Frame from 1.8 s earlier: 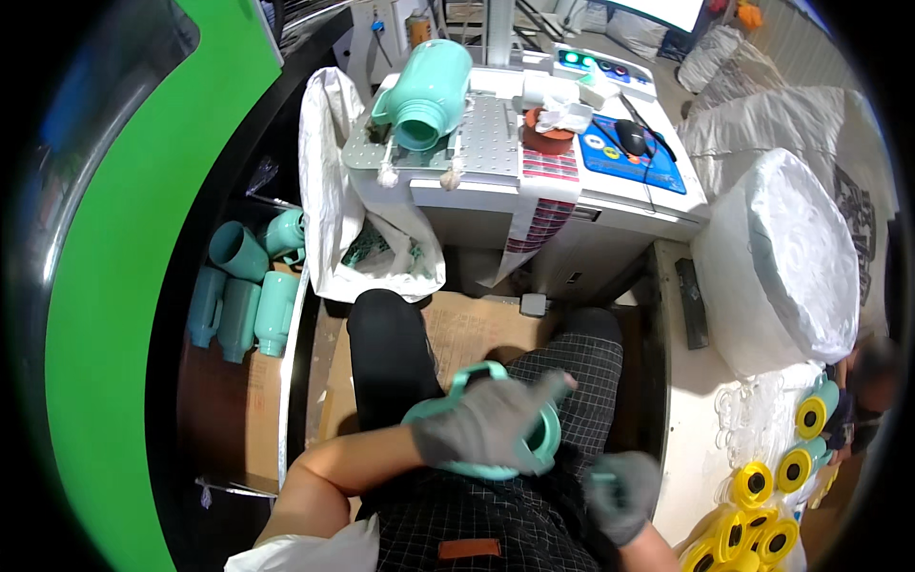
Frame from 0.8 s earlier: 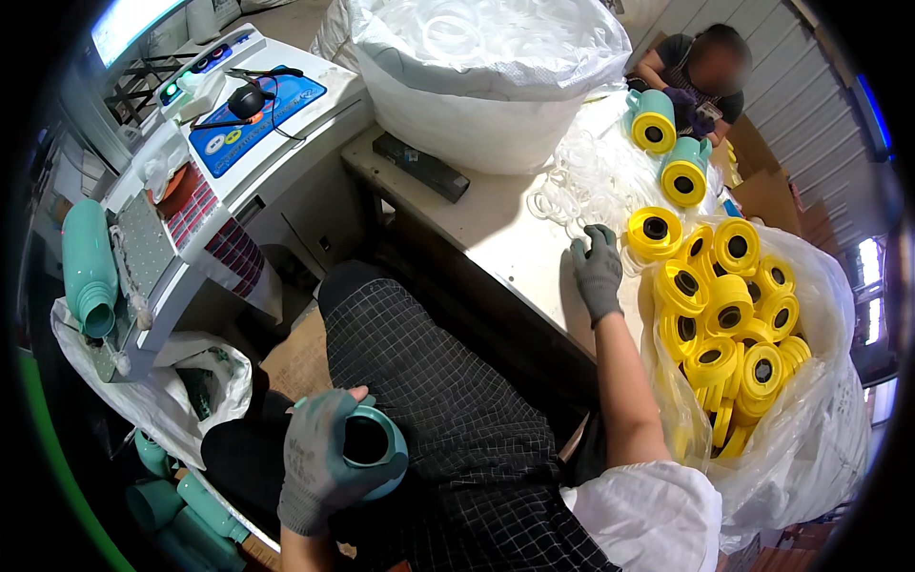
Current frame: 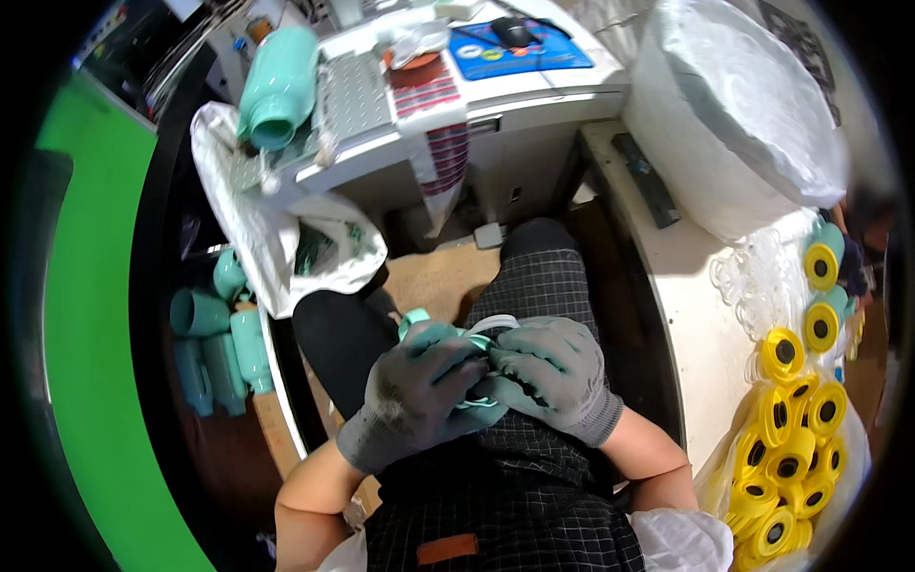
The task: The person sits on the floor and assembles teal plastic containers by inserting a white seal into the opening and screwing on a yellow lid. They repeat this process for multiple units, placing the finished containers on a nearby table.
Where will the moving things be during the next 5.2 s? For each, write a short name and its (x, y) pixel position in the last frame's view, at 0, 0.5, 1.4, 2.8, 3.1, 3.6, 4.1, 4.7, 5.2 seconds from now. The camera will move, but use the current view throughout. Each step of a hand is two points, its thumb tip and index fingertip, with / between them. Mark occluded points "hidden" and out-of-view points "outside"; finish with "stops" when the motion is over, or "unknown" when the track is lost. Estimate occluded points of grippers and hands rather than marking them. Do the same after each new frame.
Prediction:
teal plastic jug: (460, 375) (440, 369) (438, 385) (598, 289) (590, 297) (582, 305) (580, 304) (511, 94) (268, 80)
teal plastic jug: (279, 86) (279, 86) (279, 86) (279, 86) (279, 86) (279, 86) (279, 86) (247, 159) (363, 387)
white seal ring: (490, 326) (456, 350) hidden hidden hidden hidden hidden hidden hidden
red barcode sticker: hidden hidden hidden hidden (461, 216) (514, 273) (537, 274) (452, 46) hidden
left hand: (492, 410)/(486, 361) (461, 412)/(436, 382) (425, 379)/(430, 349) (432, 201)/(414, 186) (439, 231)/(427, 211) (495, 274)/(499, 271) (477, 295)/(449, 289) (297, 221)/(260, 181) (414, 393)/(366, 326)
right hand: (492, 388)/(499, 360) (468, 430)/(464, 395) (417, 406)/(423, 380) (624, 386)/(680, 334) (601, 397)/(663, 348) (579, 400)/(645, 351) (587, 404)/(644, 345) (554, 200)/(614, 127) (288, 147)/(258, 111)

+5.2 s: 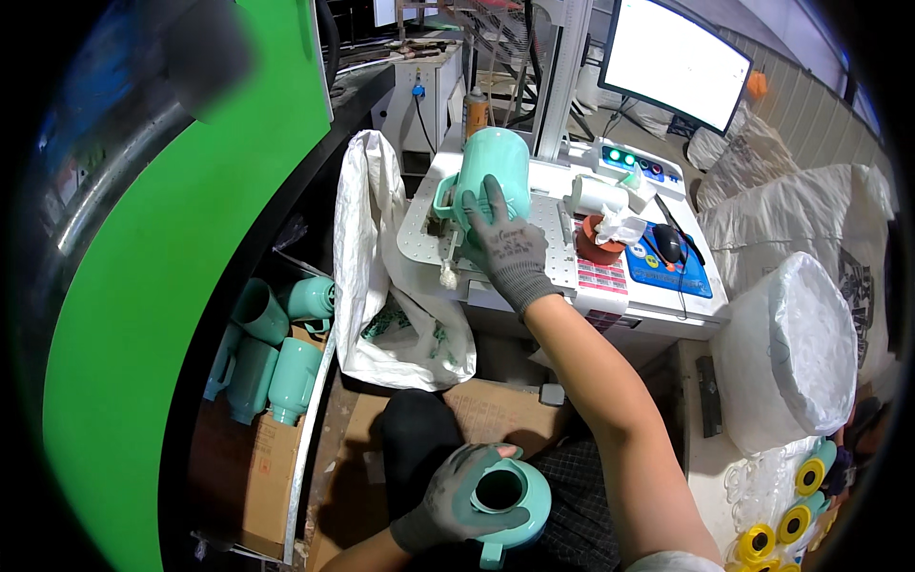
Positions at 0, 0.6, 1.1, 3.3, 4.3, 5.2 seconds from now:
teal plastic jug: (490, 174) (518, 197) stops
teal plastic jug: (506, 503) (533, 514) (557, 519) hidden hidden (816, 441)
teal plastic jug: (293, 379) (293, 379) (293, 379) (293, 379) (492, 431) (550, 513)
yellow round lid: (756, 542) (756, 542) (772, 531) hidden hidden (799, 444)
left hand: (523, 515)/(510, 452) (482, 491)/(491, 434) (520, 479)/(536, 427) (517, 477)/(503, 438) (457, 483)/(435, 448) (608, 553)/(658, 488)
right hand: (474, 247)/(468, 196) (643, 434)/(673, 412) (747, 538)/(755, 540) (788, 499)/(785, 478) (511, 488)/(532, 438) (631, 547)/(639, 523)

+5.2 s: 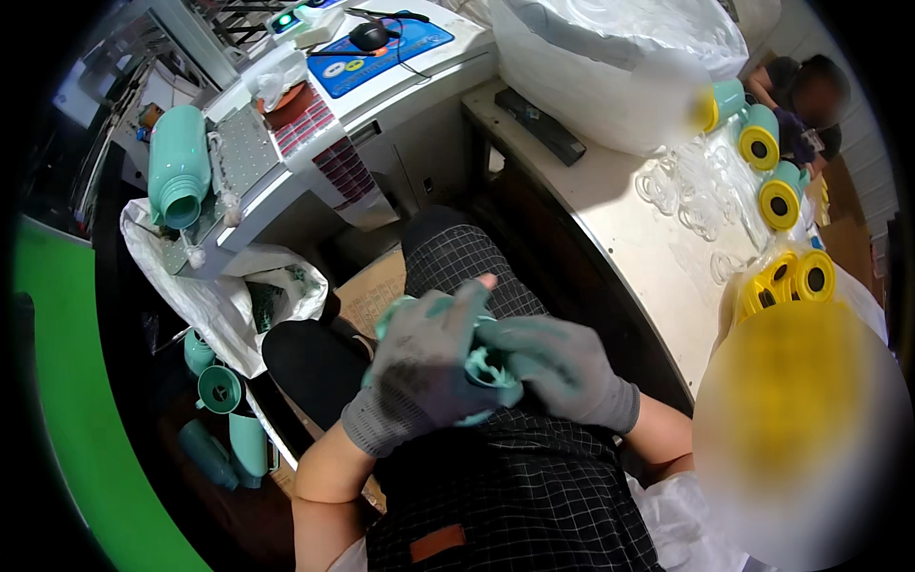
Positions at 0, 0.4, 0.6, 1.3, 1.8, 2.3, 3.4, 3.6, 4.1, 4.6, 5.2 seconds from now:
teal plastic jug: (455, 357) (398, 398) (363, 409) (357, 413) (416, 373) (420, 340) (403, 380) (413, 382) (495, 306) (514, 259) (508, 274)
white seal ring: hidden hidden hidden hidden (673, 204) (431, 290) (419, 397) (434, 394) hidden hidden hidden
strip of red barcode labels: (337, 169) (337, 169) (337, 169) (337, 169) (337, 169) (337, 169) (337, 169) (337, 169) (337, 169) (355, 186) (354, 182)
left hand: (506, 382)/(490, 278) (524, 416)/(518, 320) (469, 407)/(433, 334) (414, 446)/(362, 363) (434, 387)/(405, 322) (454, 373)/(444, 309) (394, 362)/(395, 349) (418, 345)/(418, 308) (399, 252)/(371, 224) (381, 250)/(364, 241) (357, 261)/(346, 259)
right hand: (519, 365)/(497, 333) (515, 403)/(513, 387) (518, 410)/(513, 396) (465, 301)/(463, 292) (666, 211)/(675, 211) (451, 350)/(447, 321) (424, 416)/(433, 389) (447, 416)/(464, 386) (609, 339)/(589, 312) (579, 357)/(627, 283) (560, 358)/(603, 286)

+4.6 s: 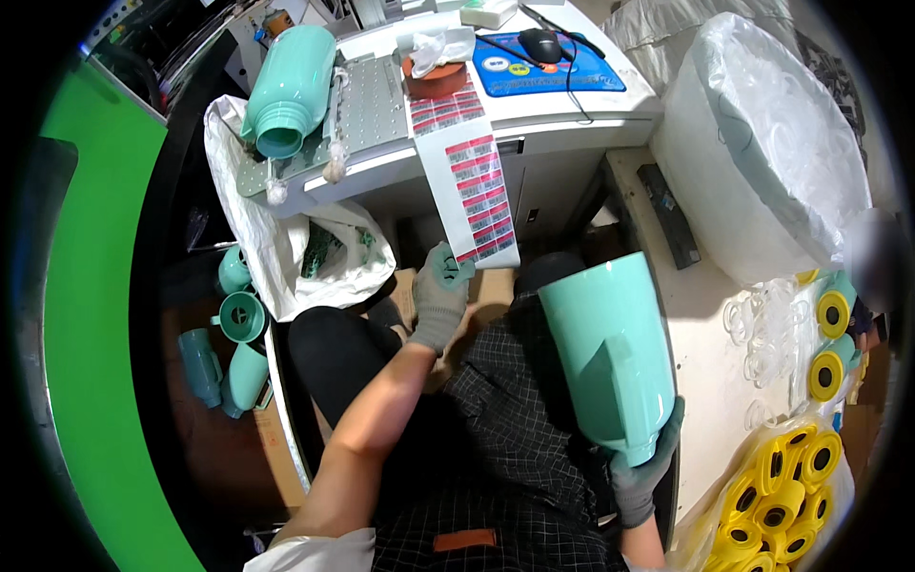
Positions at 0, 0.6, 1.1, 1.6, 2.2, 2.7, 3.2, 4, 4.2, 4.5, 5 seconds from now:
teal plastic jug: (290, 89) (290, 89) (290, 89) (290, 89) (424, 95) (303, 70) (292, 83) stops
teal plastic jug: (612, 355) (600, 354) (591, 360) (630, 336) (281, 373) (379, 423) (411, 418) (428, 337) (424, 344) (474, 355) (480, 386)
yellow round lid: hidden hidden hidden hidden hidden hidden hidden (629, 379) (596, 361) (628, 343) (584, 380)
red barcode sticker: (466, 260) (467, 264) (553, 334) (638, 274) hidden hidden hidden (455, 359) (431, 339) (479, 338) (509, 362)
strip of red barcode labels: (470, 189) (475, 189) (460, 169) stops
left hand: (468, 262)/(455, 245) (447, 271)/(436, 263) (536, 332)/(540, 334) (386, 234)/(351, 207) (350, 432)/(247, 378) (396, 420)/(353, 355) (359, 411)/(347, 339) (326, 285)/(329, 268) (339, 310)/(357, 296) (364, 352)/(386, 337) (379, 366)/(395, 354)
right hand: (612, 455)/(680, 401) (592, 445)/(660, 397) (573, 454)/(650, 411) (653, 431)/(686, 380) (448, 183)/(496, 87) (294, 139)/(267, 105) (431, 295)/(436, 238) (663, 380)/(669, 356) (596, 381)/(626, 360) (637, 361)/(644, 335) (582, 428)/(599, 373)

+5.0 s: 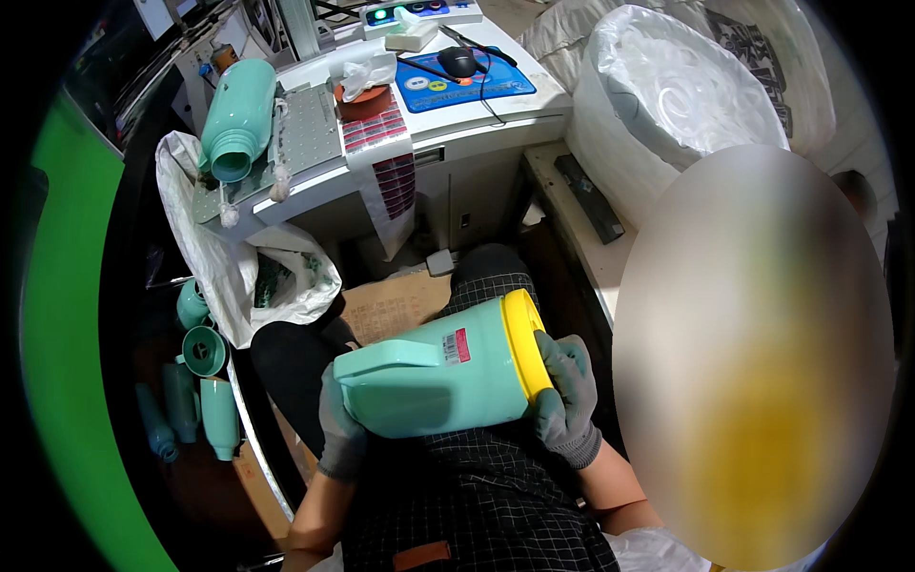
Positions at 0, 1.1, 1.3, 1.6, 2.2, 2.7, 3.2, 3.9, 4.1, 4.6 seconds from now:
teal plastic jug: (433, 372) (802, 282) hidden hidden hidden hidden hidden hidden hidden hidden
teal plastic jug: (203, 350) (203, 350) (203, 350) (203, 350) (202, 388) (400, 330) (406, 431) (381, 436) (373, 437) (355, 448)
yellow round lid: (526, 347) (791, 305) hidden hidden hidden (782, 321) stops
left hand: (338, 373)/(351, 361) (400, 377)/(382, 332) (322, 350)/(289, 331) (241, 370)/(221, 366) (225, 438)/(215, 425) (318, 423)/(284, 392) (427, 415)/(404, 369) (496, 488)/(505, 393) (489, 484)/(485, 394) (429, 501)/(433, 426)
right hand: (532, 388)/(537, 336) (801, 328)/(803, 312) (637, 295)/(626, 277) (428, 319)/(417, 306) (341, 326)/(319, 358) (431, 313)/(438, 256) (504, 424)/(499, 409) (487, 478)/(487, 466) (485, 470)/(475, 462) (310, 300)/(315, 224)

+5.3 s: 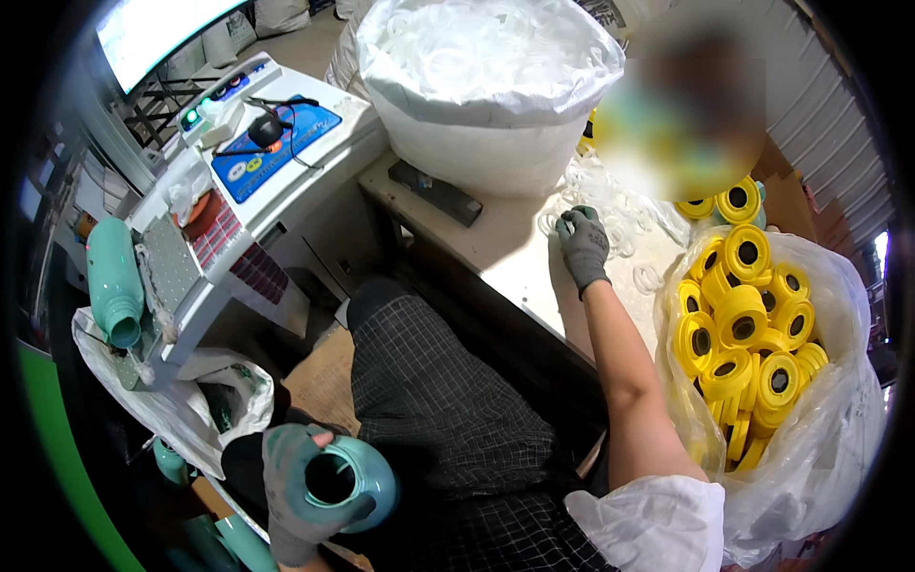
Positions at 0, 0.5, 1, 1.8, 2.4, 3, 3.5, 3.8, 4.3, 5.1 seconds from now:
teal plastic jug: (347, 483) (363, 482) (329, 481) (342, 482) (340, 486) (408, 475) (447, 329) (437, 326) (440, 328) (432, 340)
white seal ring: (566, 214) (340, 434) (344, 447) (352, 467) hidden hidden hidden hidden hidden hidden
red barcode sticker: hidden hidden hidden hidden hidden hidden hidden hidden (251, 264) (361, 340)
strip of red barcode labels: (252, 269) (252, 269) (252, 269) (252, 269) (252, 269) (252, 269) (247, 276) (243, 271) (252, 271) (236, 287)
left hand: (368, 498)/(323, 438) (380, 486)/(347, 458) (361, 495)/(339, 480) (389, 518)/(354, 485) (323, 475)/(317, 451) (420, 468)/(375, 424) (267, 293)/(249, 293) (241, 273)/(212, 260) (245, 277)/(235, 269) (348, 347)/(357, 346)
right hand: (563, 225)/(570, 216) (347, 418)/(328, 388) (371, 498)/(344, 482) (400, 522)/(368, 493) (377, 522)/(369, 498) (471, 456)/(462, 407) (529, 385)/(544, 314) (507, 388)/(532, 316) (494, 391)/(523, 322) (490, 414)/(518, 347)

